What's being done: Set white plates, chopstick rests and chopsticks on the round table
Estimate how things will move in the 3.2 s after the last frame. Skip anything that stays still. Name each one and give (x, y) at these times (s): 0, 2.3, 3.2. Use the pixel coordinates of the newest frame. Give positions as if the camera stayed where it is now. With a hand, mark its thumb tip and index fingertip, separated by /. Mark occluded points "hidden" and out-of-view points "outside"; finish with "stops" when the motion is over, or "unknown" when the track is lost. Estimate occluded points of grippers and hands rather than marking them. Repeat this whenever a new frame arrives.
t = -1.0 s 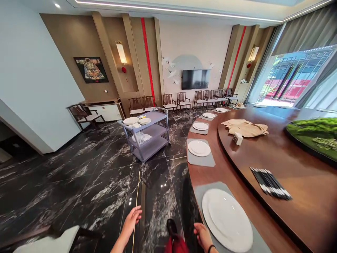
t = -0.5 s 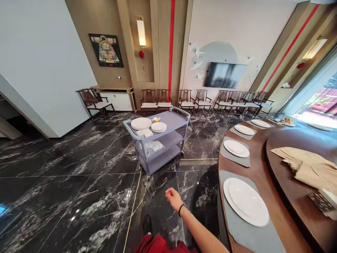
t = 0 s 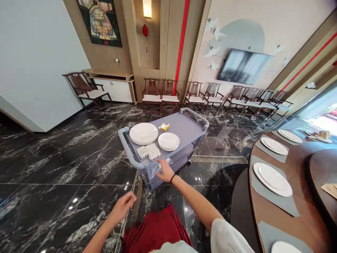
stack of wavy white chopstick rests: (143, 152) (133, 148) (221, 229)
stack of wavy white chopstick rests: (153, 151) hidden outside
left hand: (140, 188)/(139, 192) (130, 145)/(134, 142) (232, 221)/(239, 236)

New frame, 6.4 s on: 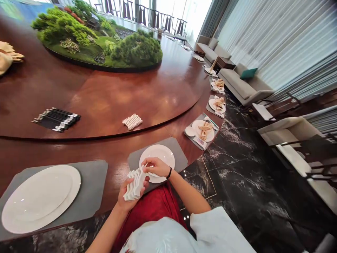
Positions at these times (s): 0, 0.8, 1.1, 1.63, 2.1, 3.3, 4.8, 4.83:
stack of wavy white chopstick rests: (135, 184) (164, 178) (169, 178) (168, 179) (165, 182) outside outside outside
white chopstick rest: hidden hidden hidden hidden hidden (106, 183) (99, 172) (94, 172)
left hand: (136, 179)/(143, 170) (165, 175)/(165, 169) (169, 174)/(168, 170) (169, 175)/(168, 171) (167, 179)/(165, 174) outside outside outside
right hand: (142, 172)/(141, 168) (182, 144)/(181, 145) (177, 145)/(175, 145) (181, 150)/(179, 147) (181, 148)/(178, 146) (104, 191)/(107, 189) (84, 179)/(86, 166) (75, 181)/(79, 167)

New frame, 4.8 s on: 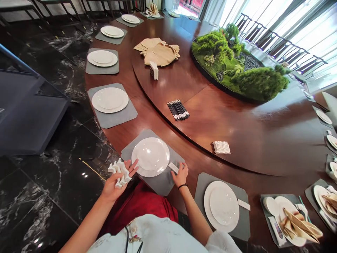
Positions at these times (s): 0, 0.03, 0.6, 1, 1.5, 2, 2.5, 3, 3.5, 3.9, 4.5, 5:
stack of wavy white chopstick rests: (120, 173) (118, 172) (48, 153) (49, 130) (52, 101) (59, 82) (16, 44) (10, 25) (58, 27) hidden hidden hidden
white chopstick rest: hidden hidden hidden (88, 125) (127, 115) (127, 115) (130, 113) stops
white chopstick rest: hidden hidden hidden hidden hidden hidden hidden (46, 55) (84, 55) (114, 77) (118, 83) (122, 84)
white chopstick rest: hidden hidden hidden hidden hidden hidden hidden hidden hidden (59, 18) (57, 13) outside
left hand: (124, 173)/(124, 163) (122, 172)/(123, 162) (59, 155)/(71, 139) (61, 128)/(62, 123) (64, 102)/(66, 98) (63, 83)/(69, 80) (23, 49)/(19, 47) (19, 31)/(27, 26) (62, 30)/(69, 30) (66, 23)/(70, 25) (63, 17)/(68, 20) (45, 2)/(50, 5)
right hand: (172, 171)/(176, 162) (169, 169)/(175, 160) (49, 151)/(58, 154) (90, 124)/(92, 127) (124, 119)/(130, 116) (126, 117)/(130, 115) (51, 60)/(51, 68) (37, 36)/(41, 41) (82, 38)/(85, 45) (105, 65)/(112, 65) (110, 74)/(113, 72) (111, 72)/(115, 72)

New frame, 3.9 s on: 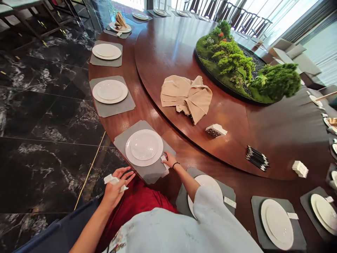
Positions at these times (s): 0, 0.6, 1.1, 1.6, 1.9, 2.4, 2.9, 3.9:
white chopstick rest: (165, 162) (167, 160) (173, 160) (170, 161) (168, 157) stops
white chopstick rest: (114, 182) (99, 174) (39, 170) (34, 136) (72, 116) (96, 95) (110, 100) (125, 106)
left hand: (129, 179)/(126, 171) (113, 173)/(113, 165) (58, 168)/(60, 160) (24, 126)/(45, 128) (72, 112)/(77, 112) (92, 98)/(99, 93) (104, 102)/(103, 103) (99, 81)/(100, 82)
right hand: (162, 164)/(164, 156) (168, 166)/(169, 162) (170, 165)/(172, 161) (155, 144)/(162, 141) (81, 104)/(77, 116) (94, 94)/(97, 96) (108, 96)/(113, 100) (123, 110)/(127, 108)

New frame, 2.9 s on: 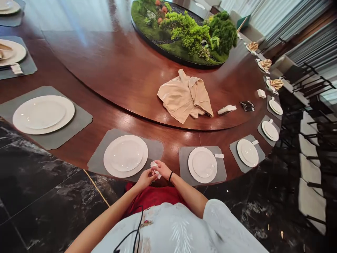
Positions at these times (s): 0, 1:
white chopstick rest: (155, 169) (154, 155)
left hand: (158, 176)/(154, 177) (137, 167)/(135, 166)
right hand: (153, 167)/(152, 165) (158, 160)/(158, 154)

